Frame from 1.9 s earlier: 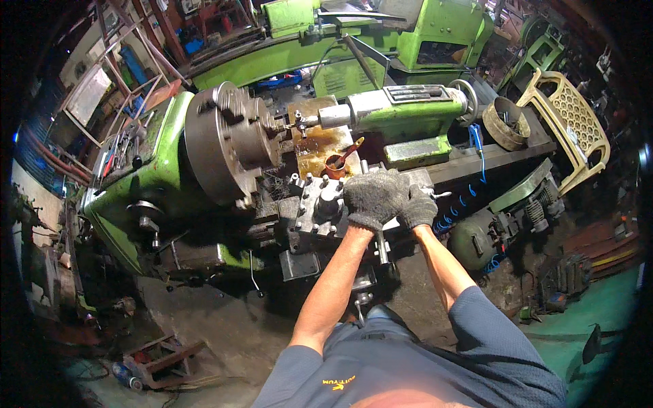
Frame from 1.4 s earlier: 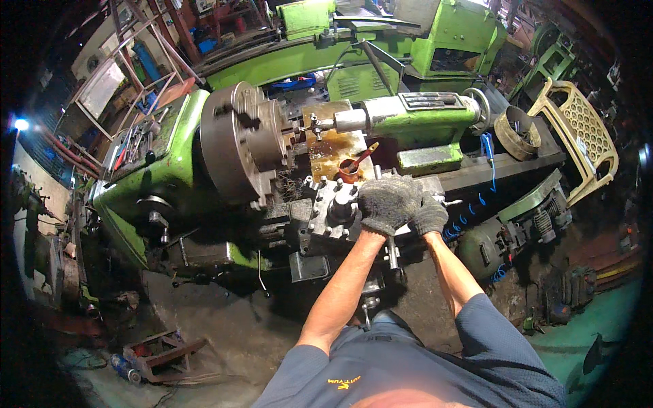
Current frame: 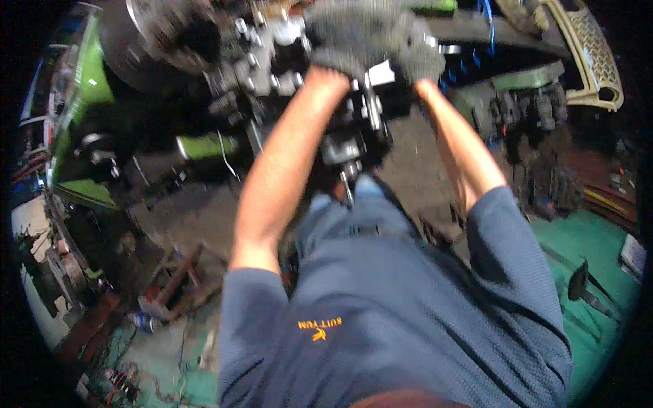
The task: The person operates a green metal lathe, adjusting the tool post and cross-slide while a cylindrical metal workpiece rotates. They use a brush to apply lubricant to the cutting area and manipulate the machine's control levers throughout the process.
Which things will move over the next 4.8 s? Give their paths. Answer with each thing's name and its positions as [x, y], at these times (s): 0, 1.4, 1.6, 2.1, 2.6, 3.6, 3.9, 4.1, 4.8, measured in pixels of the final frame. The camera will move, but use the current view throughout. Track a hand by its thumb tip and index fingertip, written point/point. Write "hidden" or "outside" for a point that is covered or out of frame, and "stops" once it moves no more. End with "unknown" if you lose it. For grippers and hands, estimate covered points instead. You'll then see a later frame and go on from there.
left hand: [405, 23]/[383, 24] [402, 18]/[382, 22] [404, 23]/[386, 23] [391, 20]/[369, 33] [372, 19]/[356, 32] [371, 22]/[356, 29] [364, 27]/[351, 33] [365, 44]/[353, 40] [385, 48]/[379, 42]
right hand: [401, 42]/[408, 38] [401, 42]/[407, 46] [403, 44]/[408, 45] [464, 15]/[465, 12] outside outside outside outside outside

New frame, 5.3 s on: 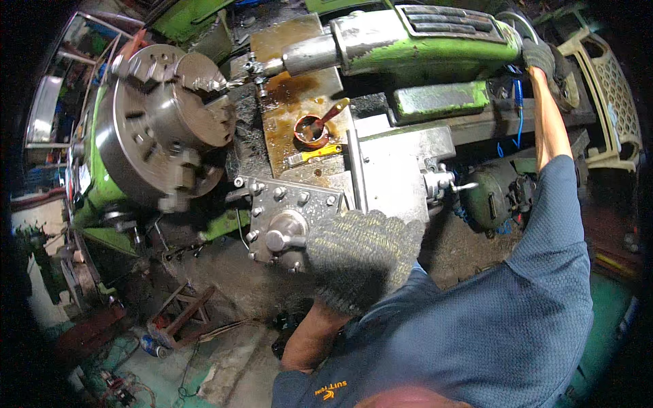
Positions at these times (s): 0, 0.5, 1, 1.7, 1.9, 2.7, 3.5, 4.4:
blue air blow gun: [517, 92] [517, 92] [517, 92] [517, 92] [517, 92] [517, 92] [513, 80] [397, 91]
left hand: [404, 252]/[398, 233] [394, 257]/[390, 241] [378, 261]/[373, 248] [334, 227]/[325, 224] [345, 219]/[339, 217] [384, 252]/[371, 249] [361, 221]/[351, 234] [362, 195]/[348, 201]
right hand: [525, 37]/[530, 39] [527, 36]/[532, 40] [533, 42]/[537, 44] [505, 84]/[515, 75] [510, 81]/[515, 74] [528, 43]/[534, 47] [493, 83]/[504, 70] [375, 98]/[367, 75]

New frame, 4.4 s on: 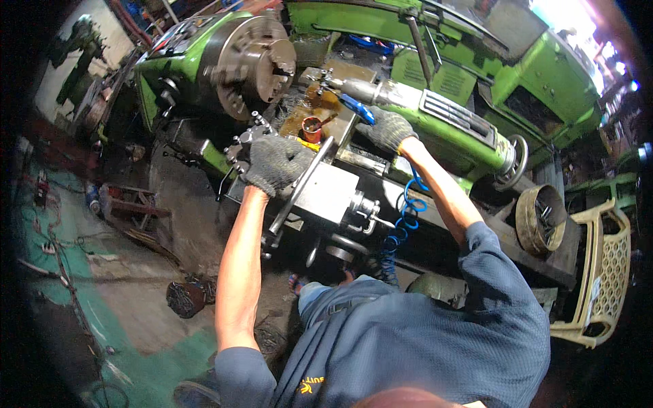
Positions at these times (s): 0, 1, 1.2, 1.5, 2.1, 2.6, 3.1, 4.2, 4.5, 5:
blue air blow gun: [357, 107] [326, 85] [328, 81] [326, 83] [328, 81] [343, 94] [355, 98] [494, 199] [492, 218] [491, 199]
bent control lever with black knob: [222, 186] [222, 186] [222, 186] [222, 186] [222, 186] [222, 186] [222, 186] [222, 186] [222, 186] [235, 192]
left hand: [308, 155]/[299, 157] [308, 158]/[295, 159] [309, 157]/[295, 159] [310, 158]/[296, 161] [308, 158]/[298, 159] [310, 155]/[305, 150] [309, 151]/[295, 156] [298, 174]/[296, 159] [231, 208]/[229, 199] [234, 207]/[233, 208]
right hand: [362, 129]/[370, 117] [330, 103]/[339, 98] [326, 99]/[338, 97] [323, 100]/[336, 99] [326, 100]/[339, 105] [340, 111]/[350, 98] [354, 119]/[364, 115] [492, 205]/[512, 201] [483, 227]/[500, 224] [374, 335]/[390, 329]

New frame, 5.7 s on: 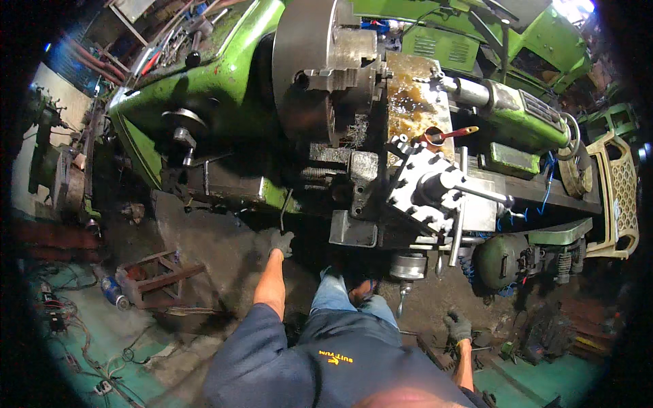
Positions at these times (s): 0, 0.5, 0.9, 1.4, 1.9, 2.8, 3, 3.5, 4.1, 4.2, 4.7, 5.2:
long steel pipe: [460, 207] [460, 207] [460, 207] [460, 207] [460, 207] [457, 191] [462, 192] [498, 236] [402, 139] [399, 141] [424, 126] [485, 84]
T-handle chuck key: [206, 168] hidden hidden hidden [207, 176] [344, 5] [347, 5] [354, 6] [366, 10] [364, 11] [369, 11] [382, 8]
large round lathe chuck: [321, 73] [321, 73] [321, 73] [322, 52] [322, 65] [322, 65] [322, 65] [322, 76] [328, 74] stops
left hand: [288, 239]/[287, 240] [243, 157]/[235, 149] [172, 79]/[168, 69] [186, 173]/[182, 164] [207, 180]/[202, 170] outside [327, 2]/outside [351, 0]/outside [388, 16]/[388, 17] [388, 22]/[386, 23] [392, 27]/[392, 26] [389, 11]/[389, 9]
right hand: [447, 318]/[451, 313] [519, 244]/[529, 231] [318, 103]/[347, 67] [319, 72]/[330, 41] [473, 169]/[494, 149] [439, 228]/[444, 235] [440, 230]/[444, 237] [480, 273]/[472, 282] [404, 213]/[407, 222] [401, 210]/[404, 221] [441, 202]/[459, 221] [519, 128]/[525, 130]

